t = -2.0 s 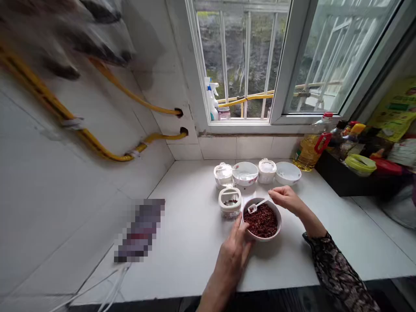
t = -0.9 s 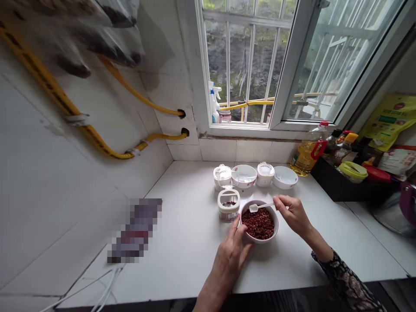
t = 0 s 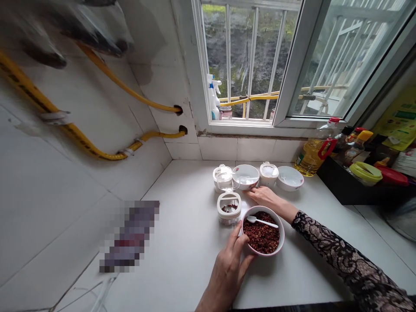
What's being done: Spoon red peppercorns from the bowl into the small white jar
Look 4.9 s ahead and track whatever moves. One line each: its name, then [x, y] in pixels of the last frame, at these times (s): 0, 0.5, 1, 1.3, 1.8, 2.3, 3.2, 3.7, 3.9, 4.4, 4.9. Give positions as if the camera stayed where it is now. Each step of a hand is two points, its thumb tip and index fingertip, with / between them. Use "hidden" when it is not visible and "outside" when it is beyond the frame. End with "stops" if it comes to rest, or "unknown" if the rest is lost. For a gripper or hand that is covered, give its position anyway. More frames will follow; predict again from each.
small white plastic spoon: [262, 222] [262, 222] [262, 222] [260, 220] [262, 214] [261, 209] [262, 215] [261, 212] [259, 206] [244, 202] [257, 217]
right hand: [250, 196]/[244, 194] [258, 197]/[258, 201] [266, 214]/[265, 219] [273, 222]/[278, 224] [270, 211]/[271, 215] [267, 200]/[263, 205] [268, 204]/[268, 210] [270, 202]/[269, 206] [270, 196]/[268, 200] [259, 198]/[255, 200] [264, 207]/[261, 211]

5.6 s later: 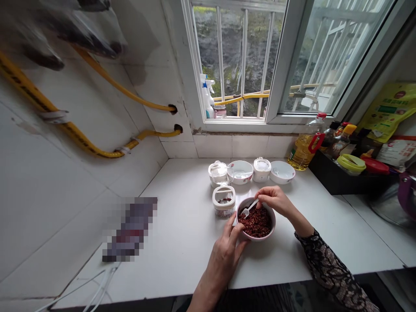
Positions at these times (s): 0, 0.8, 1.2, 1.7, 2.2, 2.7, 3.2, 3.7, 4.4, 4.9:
small white plastic spoon: [251, 207] [247, 188] [238, 190] [250, 205] [249, 207] [249, 207] [251, 203] [250, 210] [248, 193] [240, 190]
right hand: [257, 199]/[254, 201] [257, 182]/[254, 184] [254, 187]/[249, 188] [257, 197]/[251, 201] [256, 197]/[252, 201] [257, 196]/[254, 198] [260, 192]/[256, 193] [256, 203]/[253, 205] [259, 187]/[255, 188] [256, 189]/[249, 189]

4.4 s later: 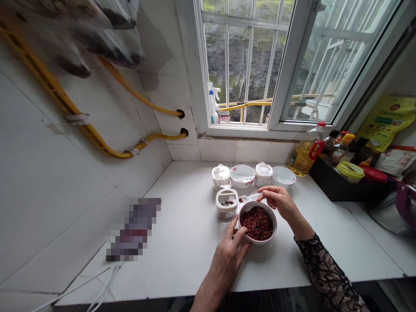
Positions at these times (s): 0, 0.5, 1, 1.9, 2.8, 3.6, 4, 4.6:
small white plastic spoon: [251, 197] [243, 193] [255, 211] [253, 205] [254, 209] [254, 205] [253, 204] [250, 196]
right hand: [261, 190]/[257, 192] [258, 192]/[252, 192] [261, 202]/[257, 205] [264, 195]/[260, 197] [263, 201]/[258, 205] [264, 196]/[261, 197] [263, 195]/[261, 195] [261, 191]/[262, 191]

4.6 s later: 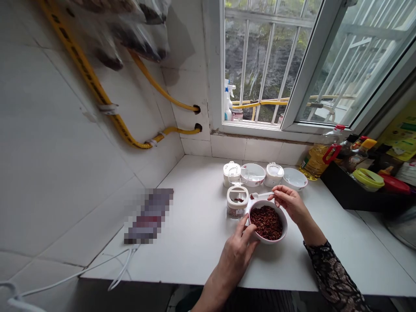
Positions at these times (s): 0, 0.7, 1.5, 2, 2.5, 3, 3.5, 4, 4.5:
small white plastic spoon: [261, 195] [265, 197] [263, 208] [264, 207] [263, 201] [252, 195] [262, 209] [263, 209] [264, 204]
right hand: [273, 191]/[273, 191] [277, 192]/[274, 193] [271, 201]/[268, 202] [274, 199]/[272, 199] [275, 193]/[273, 194] [266, 196]/[261, 196] [272, 202]/[267, 204] [274, 202]/[270, 202] [275, 197]/[273, 197]

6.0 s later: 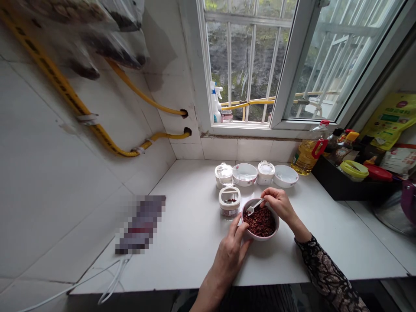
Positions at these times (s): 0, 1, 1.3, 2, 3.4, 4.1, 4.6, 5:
small white plastic spoon: [255, 205] [255, 206] [256, 206] [257, 204] [260, 204] [259, 205] [249, 190] [255, 194]
right hand: [264, 198]/[261, 199] [265, 198]/[262, 199] [267, 197]/[264, 198] [268, 196]/[265, 198] [268, 195]/[266, 200] [268, 195]/[266, 198] [261, 188]/[258, 189] [268, 191]/[262, 193]

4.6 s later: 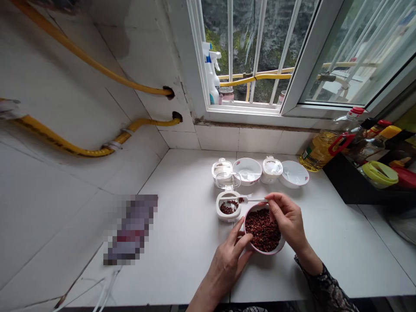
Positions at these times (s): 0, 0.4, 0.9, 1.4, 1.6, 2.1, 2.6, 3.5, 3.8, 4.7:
small white plastic spoon: [252, 200] [259, 207] [264, 216] [266, 215] [267, 213] [266, 214] [249, 199] [263, 216] [264, 214] [256, 200]
right hand: [268, 200]/[264, 199] [276, 205]/[269, 207] [273, 206]/[269, 210] [277, 205]/[272, 208] [278, 203]/[275, 206] [277, 203]/[274, 205] [265, 202]/[259, 200] [275, 205]/[271, 208] [277, 204]/[273, 207] [273, 199]/[268, 199]

